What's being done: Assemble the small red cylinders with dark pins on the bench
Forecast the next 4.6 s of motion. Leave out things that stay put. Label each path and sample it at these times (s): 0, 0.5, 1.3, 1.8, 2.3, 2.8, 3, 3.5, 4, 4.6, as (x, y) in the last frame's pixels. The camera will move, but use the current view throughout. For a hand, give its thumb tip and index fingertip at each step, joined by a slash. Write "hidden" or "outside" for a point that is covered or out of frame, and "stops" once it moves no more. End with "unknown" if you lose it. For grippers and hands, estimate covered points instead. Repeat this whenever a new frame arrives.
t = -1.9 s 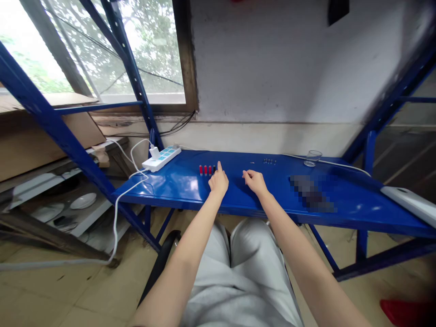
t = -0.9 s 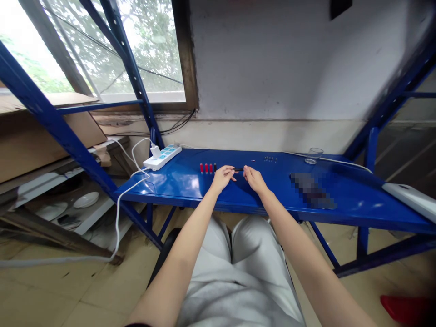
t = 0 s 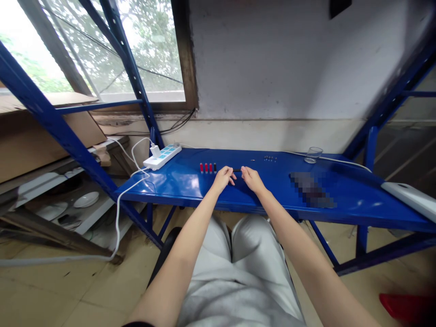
small black cylinder: (236, 171) (235, 171) (232, 169) (231, 169) (232, 170) (234, 170) (237, 173) (247, 164) stops
right hand: (243, 167)/(244, 178) (242, 167)/(243, 178) (243, 168)/(241, 172) (240, 172)/(237, 170) (240, 171)/(239, 170) (236, 176)/(236, 175) (235, 177)/(237, 178) (245, 167)/(247, 169) (247, 166)/(248, 166) (250, 169)/(250, 167)

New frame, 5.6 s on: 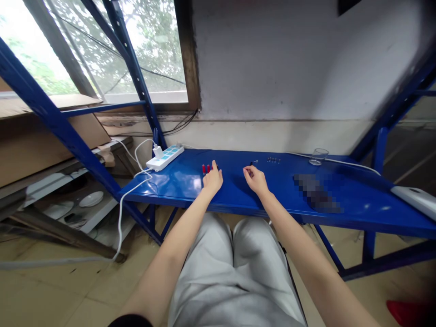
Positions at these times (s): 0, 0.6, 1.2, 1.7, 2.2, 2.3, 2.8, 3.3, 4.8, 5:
small black cylinder: hidden (219, 169) (219, 168) (219, 169) (234, 169) (236, 169) (237, 171) stops
left hand: (221, 171)/(214, 161) (220, 169)/(216, 166) (219, 169)/(219, 167) (219, 169)/(219, 168) (235, 166)/(236, 166) (236, 166)/(236, 166) (236, 167)/(236, 168) (236, 170)/(236, 169) (234, 166)/(237, 177) (234, 165)/(236, 177)

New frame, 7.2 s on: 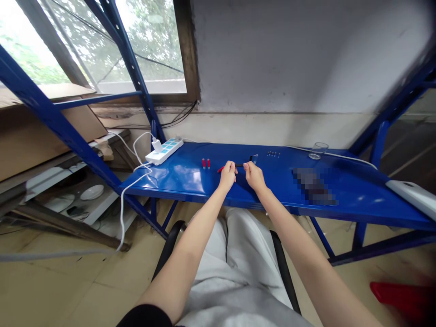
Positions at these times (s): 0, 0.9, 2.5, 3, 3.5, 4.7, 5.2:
small black cylinder: (238, 165) (239, 165) (232, 165) (232, 165) (237, 167) (251, 160) (250, 161)
right hand: (245, 164)/(244, 170) (246, 164)/(244, 169) (241, 168)/(239, 166) (243, 166)/(242, 164) (239, 171)/(237, 170) (251, 165)/(252, 166) (253, 166)/(254, 165)

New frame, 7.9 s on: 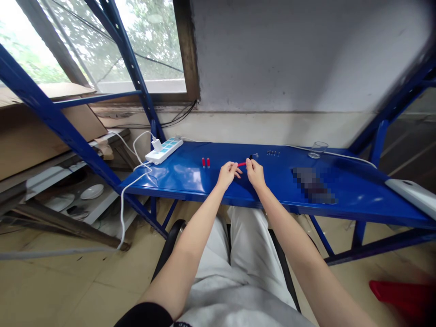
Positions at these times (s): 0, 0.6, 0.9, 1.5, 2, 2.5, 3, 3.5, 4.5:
small red cylinder: (242, 164) (241, 163) (234, 162) (232, 162) (228, 162) (244, 163) (249, 163) stops
left hand: (238, 162)/(238, 167) (237, 162)/(238, 165) (230, 159)/(231, 164) (237, 163)/(236, 163) (233, 164)/(232, 166) (246, 167)/(243, 169) (250, 166)/(248, 167) (251, 166)/(249, 167) (209, 159)/(210, 156)
right hand: (248, 160)/(248, 170) (247, 160)/(246, 169) (244, 161)/(242, 165) (239, 166)/(236, 165) (255, 168)/(254, 169) (254, 167)/(255, 169) (255, 167)/(256, 168) (255, 167)/(256, 167) (262, 159)/(260, 157)

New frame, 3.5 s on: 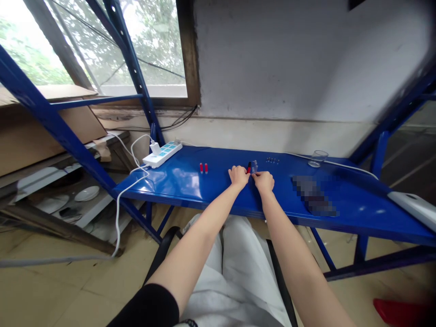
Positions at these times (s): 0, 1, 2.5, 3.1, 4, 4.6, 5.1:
small red cylinder: (206, 168) (206, 168) (235, 170) (238, 173) (232, 171) (230, 169) (239, 171)
left hand: (250, 173)/(247, 174) (207, 165)/(208, 162) (233, 170)/(233, 169) (236, 173)/(236, 171) (229, 166)/(230, 170) (232, 169)/(232, 170) (242, 173)/(241, 173)
right hand: (254, 175)/(255, 174) (260, 168)/(259, 165) (245, 171)/(244, 172) (244, 172)/(243, 177) (240, 174)/(239, 172) (240, 176)/(236, 172) (256, 172)/(255, 171)

